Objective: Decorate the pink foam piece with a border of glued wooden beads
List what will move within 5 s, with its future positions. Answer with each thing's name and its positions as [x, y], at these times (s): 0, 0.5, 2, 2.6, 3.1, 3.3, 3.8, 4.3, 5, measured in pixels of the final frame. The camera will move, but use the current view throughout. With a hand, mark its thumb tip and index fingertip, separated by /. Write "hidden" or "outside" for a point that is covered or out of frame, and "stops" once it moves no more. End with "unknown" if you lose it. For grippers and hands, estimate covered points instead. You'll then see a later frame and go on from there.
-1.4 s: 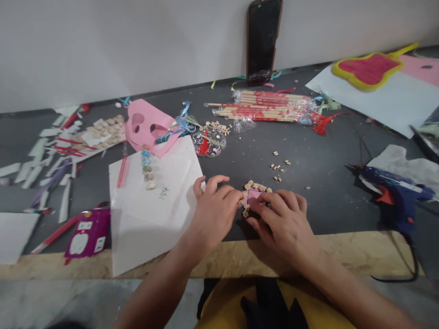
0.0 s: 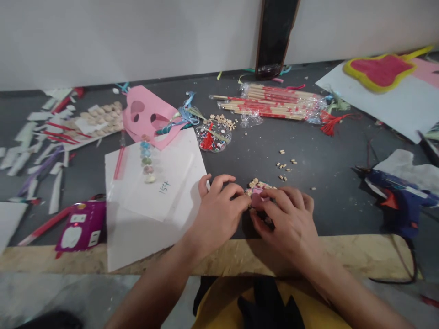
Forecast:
wooden flower bead: hidden [253, 207] [260, 211] [264, 211] stops
left hand: [239, 203]/[251, 203] [240, 202]/[252, 201] [253, 208]/[259, 202] [254, 208]/[261, 205] [254, 209]/[260, 205] [254, 209]/[261, 207] [252, 208]/[261, 206] [252, 209]/[261, 206] [258, 213]/[260, 204]
right hand: [256, 208]/[256, 202] [258, 205]/[256, 196] [266, 217]/[267, 207] [270, 212]/[269, 208] [280, 211]/[279, 206] [284, 207]/[280, 203] [276, 210]/[272, 207] [277, 212]/[275, 207] [287, 205]/[285, 202]

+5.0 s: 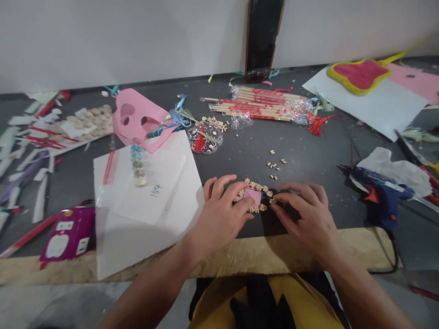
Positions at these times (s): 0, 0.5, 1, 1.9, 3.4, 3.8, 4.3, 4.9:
left hand: [250, 212]/[252, 203] [236, 200]/[248, 194] [224, 188]/[235, 184] [234, 193]/[239, 189] [253, 213]/[257, 209] [253, 215]/[258, 209] [254, 216]/[257, 208] [256, 220]/[265, 218]
right hand: [278, 203]/[276, 200] [272, 210]/[269, 203] [301, 198]/[308, 211] [292, 206]/[287, 197] [268, 210]/[264, 209] [269, 210]/[267, 210] [266, 210]/[264, 208] [278, 206]/[276, 202]

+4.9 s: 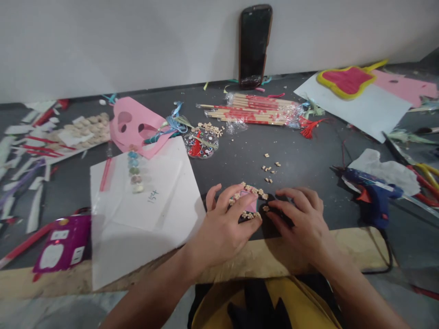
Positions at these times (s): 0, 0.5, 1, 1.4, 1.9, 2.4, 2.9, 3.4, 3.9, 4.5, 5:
right hand: [273, 208]/[271, 204] [270, 208]/[266, 207] [268, 208]/[262, 205] [267, 207]/[262, 204] [265, 208]/[260, 205] [271, 199]/[268, 194] [267, 201]/[263, 197] [272, 200]/[266, 196] [269, 196]/[264, 195] [259, 193]/[260, 190] [254, 188]/[256, 189]

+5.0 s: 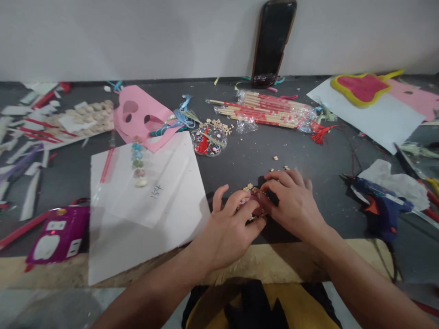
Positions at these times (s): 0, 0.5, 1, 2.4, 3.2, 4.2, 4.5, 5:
right hand: [262, 191]/[263, 193] [277, 199]/[271, 199] [265, 195]/[267, 192] [259, 188]/[260, 188] [267, 186]/[252, 179] [254, 187]/[254, 187] stops

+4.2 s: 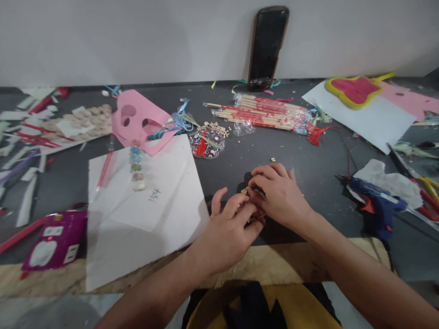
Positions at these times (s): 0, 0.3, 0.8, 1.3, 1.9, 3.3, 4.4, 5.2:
left hand: [255, 226]/[262, 223] [256, 226]/[261, 222] [256, 225]/[262, 222] [255, 227]/[264, 221] [255, 226]/[263, 220] [248, 220]/[251, 184] [238, 209]/[243, 177] [228, 199]/[230, 202]
right hand: [252, 189]/[252, 189] [254, 189]/[254, 187] [253, 190]/[252, 189] [291, 179]/[281, 177] [288, 210]/[278, 205] [261, 219]/[267, 200] [251, 214]/[248, 205] [256, 209]/[246, 202]

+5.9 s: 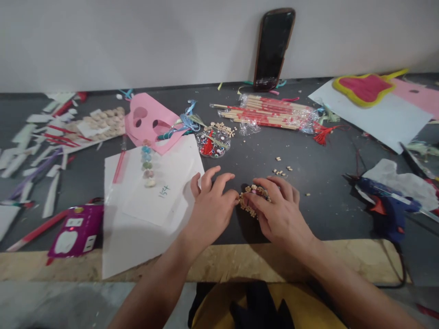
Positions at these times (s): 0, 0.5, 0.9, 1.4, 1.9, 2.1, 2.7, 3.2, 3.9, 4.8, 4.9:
wooden flower bead: hidden hidden hidden hidden hidden hidden [286, 209] [285, 197] [246, 188] stops
left hand: [234, 199]/[237, 201] [233, 198]/[237, 199] [235, 199]/[238, 201] [233, 197]/[236, 199] [235, 198]/[235, 201] [235, 197]/[236, 200] [226, 194]/[239, 191] [229, 190]/[236, 188] [225, 195]/[239, 192] [235, 190]/[240, 187] [236, 190]/[243, 186]
right hand: [259, 205]/[246, 197] [261, 204]/[247, 196] [261, 206]/[250, 198] [258, 205]/[248, 199] [251, 202]/[243, 196] [253, 201]/[245, 196] [308, 168]/[300, 166] [288, 199]/[285, 197] [252, 191]/[246, 186] [307, 201]/[300, 195] [311, 207]/[303, 200]

